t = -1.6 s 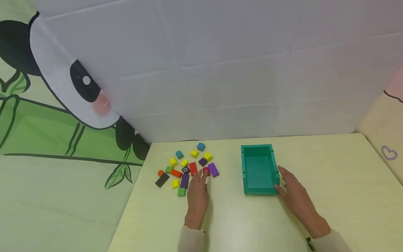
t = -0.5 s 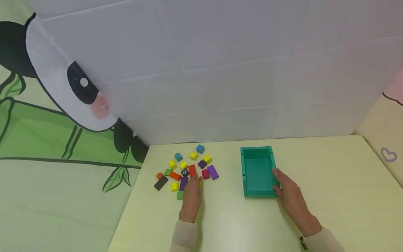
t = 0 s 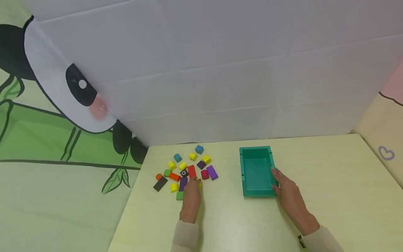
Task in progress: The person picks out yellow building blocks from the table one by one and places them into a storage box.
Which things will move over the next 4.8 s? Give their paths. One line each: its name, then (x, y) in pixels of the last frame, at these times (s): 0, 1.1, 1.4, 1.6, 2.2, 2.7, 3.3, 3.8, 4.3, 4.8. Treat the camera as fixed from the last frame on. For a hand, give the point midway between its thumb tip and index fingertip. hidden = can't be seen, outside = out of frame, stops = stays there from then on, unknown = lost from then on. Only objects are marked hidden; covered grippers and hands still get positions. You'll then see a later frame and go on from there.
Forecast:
yellow cylinder block: (200, 185) (209, 183) (215, 179) (220, 177) (232, 173) (240, 172) (251, 173) (255, 175) (257, 177) (257, 179)
left hand: (194, 182) (202, 180) (208, 178) (213, 176) (225, 172) (232, 171) (243, 174) (247, 177) (250, 181) (251, 184)

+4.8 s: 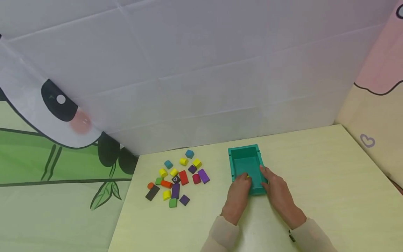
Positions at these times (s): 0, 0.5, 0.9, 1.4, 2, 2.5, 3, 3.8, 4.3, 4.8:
yellow cylinder block: (248, 178) hidden hidden hidden hidden hidden hidden (258, 178) stops
left hand: (242, 183) (242, 184) (242, 184) (242, 182) (242, 180) (243, 182) (246, 180) (220, 172) (201, 176) (190, 181)

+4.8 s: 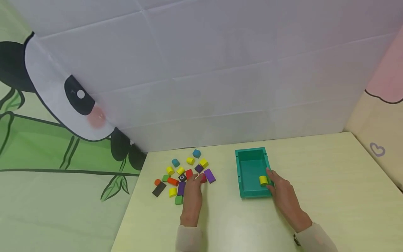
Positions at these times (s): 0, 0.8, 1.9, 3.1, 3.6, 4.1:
yellow cylinder block: (173, 193) hidden (175, 192) (175, 189) (184, 185) (192, 181)
left hand: (196, 179) (177, 185) (169, 190) (168, 187) (177, 183) (185, 181)

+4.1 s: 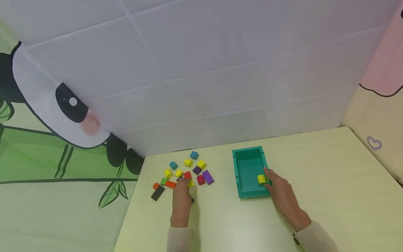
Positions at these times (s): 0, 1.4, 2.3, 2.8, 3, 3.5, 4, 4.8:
yellow cylinder block: (191, 183) (218, 175) (229, 173) (240, 173) (243, 174) (250, 177) (254, 181) (256, 182)
left hand: (183, 184) (211, 175) (222, 173) (232, 174) (235, 174) (241, 177) (246, 181) (247, 183)

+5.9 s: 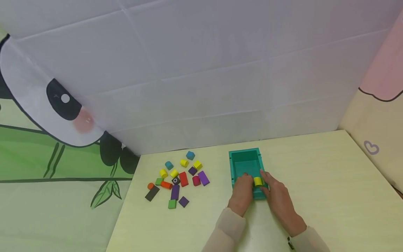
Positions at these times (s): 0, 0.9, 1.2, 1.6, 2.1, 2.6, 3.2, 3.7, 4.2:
left hand: (244, 184) (245, 183) (246, 180) (240, 173) (216, 166) (195, 169) (192, 167) (191, 165) (192, 163)

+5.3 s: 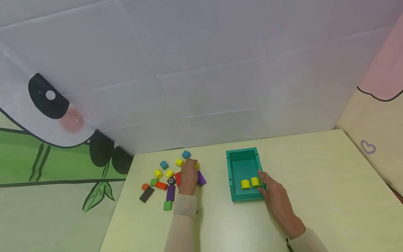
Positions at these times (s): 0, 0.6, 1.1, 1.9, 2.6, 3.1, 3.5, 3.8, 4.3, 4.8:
yellow cube block: (197, 166) (198, 167) (204, 165) (212, 165) (217, 173) (228, 174) (234, 176) (238, 177) (242, 179) (244, 180)
left hand: (190, 164) (191, 165) (197, 164) (206, 165) (211, 172) (222, 173) (228, 175) (231, 176) (235, 177) (237, 178)
right hand: (254, 179) (253, 179) (254, 179) (254, 180) (251, 189) unknown

